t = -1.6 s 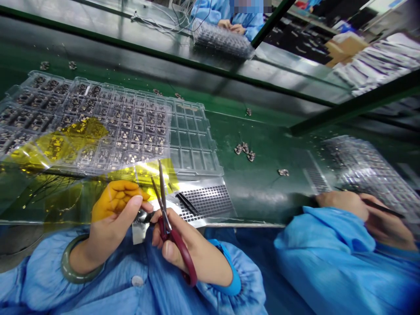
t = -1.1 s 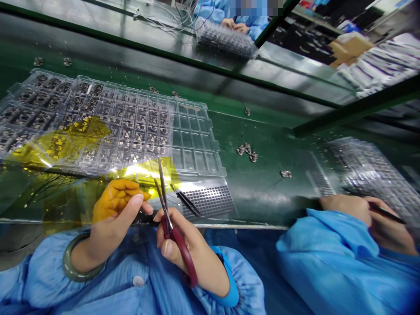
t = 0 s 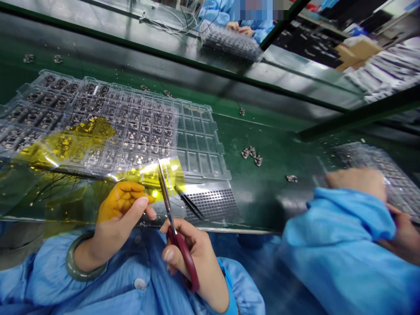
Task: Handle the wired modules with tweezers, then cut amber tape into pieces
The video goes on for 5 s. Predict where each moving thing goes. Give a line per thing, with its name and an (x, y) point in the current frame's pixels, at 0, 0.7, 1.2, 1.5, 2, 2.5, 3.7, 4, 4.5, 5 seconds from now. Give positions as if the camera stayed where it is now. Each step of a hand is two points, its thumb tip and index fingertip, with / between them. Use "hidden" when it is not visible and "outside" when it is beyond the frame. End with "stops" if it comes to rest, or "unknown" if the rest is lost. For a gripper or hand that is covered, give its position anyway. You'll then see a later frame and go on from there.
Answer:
red-handled scissors: (173, 230) (175, 228) (173, 223) (172, 222) (171, 239) (166, 230) (164, 227) (164, 227) (166, 227) (167, 224)
left hand: (144, 195)/(139, 190) (149, 202)/(145, 197) (148, 205)/(147, 204) (147, 205)/(149, 210) (144, 189)/(142, 189) (149, 191)/(147, 193) (147, 192)/(148, 197) (148, 192)/(148, 196) (153, 199)/(153, 213) (157, 200)/(155, 220)
right hand: (159, 249)/(161, 235) (157, 253)/(161, 231) (158, 241)/(159, 228) (154, 245)/(158, 227) (164, 274)/(156, 237) (157, 259)/(152, 227) (144, 261)/(152, 234) (145, 261)/(152, 234) (149, 263)/(154, 233) (150, 261)/(151, 228)

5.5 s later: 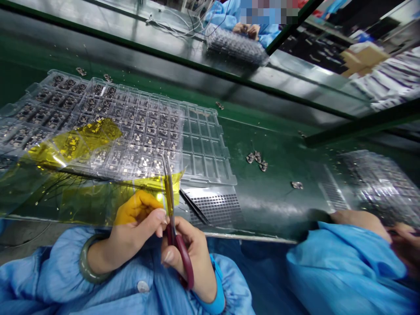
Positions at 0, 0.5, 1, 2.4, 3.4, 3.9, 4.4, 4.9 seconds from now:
red-handled scissors: (173, 227) (172, 225) (177, 224) (168, 236) (170, 236) (170, 234) (171, 232) (173, 230)
amber tape sheet: (122, 200) (121, 200) (109, 198) (119, 198) (120, 197) stops
left hand: (163, 207)/(161, 219) (164, 207)/(157, 227) (141, 201)/(148, 209) (148, 197)/(152, 203) (149, 197)/(152, 202) (152, 196)/(153, 207) (154, 200)/(154, 214) (156, 202)/(156, 215)
right hand: (160, 256)/(157, 235) (155, 258)/(157, 236) (164, 244)/(159, 226) (162, 278)/(154, 233) (162, 270)/(157, 241) (154, 272)/(155, 239) (155, 270)/(156, 239) (162, 261)/(159, 238)

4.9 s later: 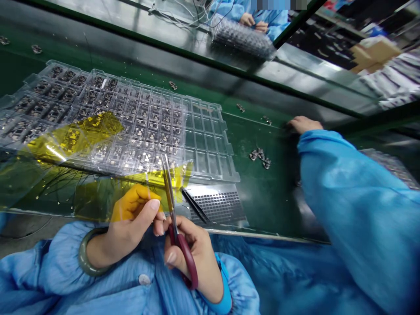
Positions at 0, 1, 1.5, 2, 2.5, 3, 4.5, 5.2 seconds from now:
red-handled scissors: (175, 227) (179, 228) (176, 243) (174, 238) (172, 236) (171, 235) (171, 227) (174, 226)
left hand: (157, 198)/(158, 212) (146, 199)/(147, 209) (153, 190)/(151, 194) (154, 194)/(156, 203) (153, 194)/(155, 203) (152, 193)/(153, 199) (156, 197)/(159, 218) (160, 202)/(158, 225)
right hand: (163, 258)/(160, 234) (168, 261)/(163, 229) (179, 294)/(159, 240) (171, 280)/(155, 231) (167, 277)/(154, 231) (164, 271)/(156, 233) (160, 260)/(156, 235) (163, 254)/(162, 232)

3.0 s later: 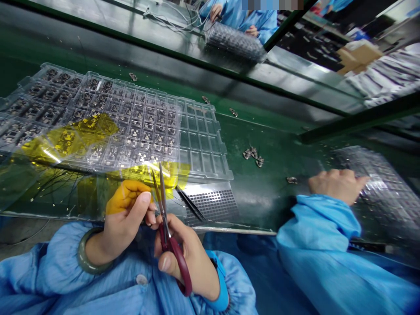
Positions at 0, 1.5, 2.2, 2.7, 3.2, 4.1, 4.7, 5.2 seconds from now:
red-handled scissors: (167, 232) (166, 225) (169, 223) (170, 228) (163, 235) (162, 234) (161, 232) (164, 231)
amber tape sheet: (121, 192) (121, 195) (127, 198) (125, 197) (120, 192) stops
left hand: (148, 192)/(149, 198) (151, 196)/(154, 216) (155, 200)/(154, 223) (152, 198)/(151, 217) (144, 192)/(142, 211) (144, 197)/(147, 216) (143, 196)/(148, 213) (145, 195)/(152, 213)
right hand: (159, 266)/(152, 232) (155, 256)/(152, 233) (158, 250)/(158, 230) (165, 265)/(155, 231) (155, 276)/(149, 235) (156, 271)/(148, 233) (154, 270)/(150, 236) (153, 267)/(153, 239)

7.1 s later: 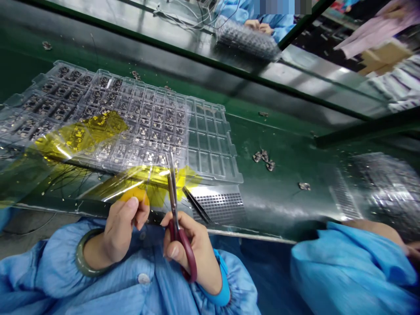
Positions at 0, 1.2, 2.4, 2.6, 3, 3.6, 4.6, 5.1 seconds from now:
red-handled scissors: (176, 222) (164, 230) (165, 227) (165, 226) (165, 225) (168, 224) (172, 224) (180, 230)
amber tape sheet: (117, 186) (127, 190) (127, 192) (127, 193) (126, 193) (130, 197) (121, 195) (118, 188)
left hand: (134, 194)/(143, 217) (151, 200)/(152, 224) (150, 203)/(151, 227) (150, 203)/(152, 228) (152, 205)/(152, 229) (158, 210)/(159, 235) (111, 198)/(138, 208) (123, 189)/(130, 204)
right hand: (165, 251)/(161, 228) (158, 275)/(148, 229) (152, 266)/(148, 232) (148, 268)/(150, 233) (147, 265)/(151, 232) (151, 261)/(154, 233) (161, 256)/(157, 230) (175, 277)/(159, 227)

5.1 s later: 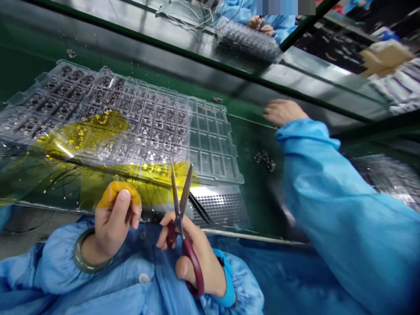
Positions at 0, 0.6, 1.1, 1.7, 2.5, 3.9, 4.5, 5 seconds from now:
red-handled scissors: (181, 229) (170, 229) (168, 228) (169, 226) (173, 223) (162, 231) stops
amber tape sheet: (119, 186) (128, 187) stops
left hand: (125, 188)/(132, 203) (133, 189)/(143, 201) (131, 189)/(142, 201) (130, 188)/(141, 202) (135, 191)/(143, 205) (136, 193)/(147, 208) (137, 191)/(148, 206) (136, 191)/(146, 204)
right hand: (177, 276)/(160, 226) (167, 277)/(153, 228) (164, 273)/(153, 228) (156, 263)/(157, 232) (158, 254)/(159, 230) (156, 284)/(147, 231) (155, 278)/(149, 231) (150, 269)/(151, 231)

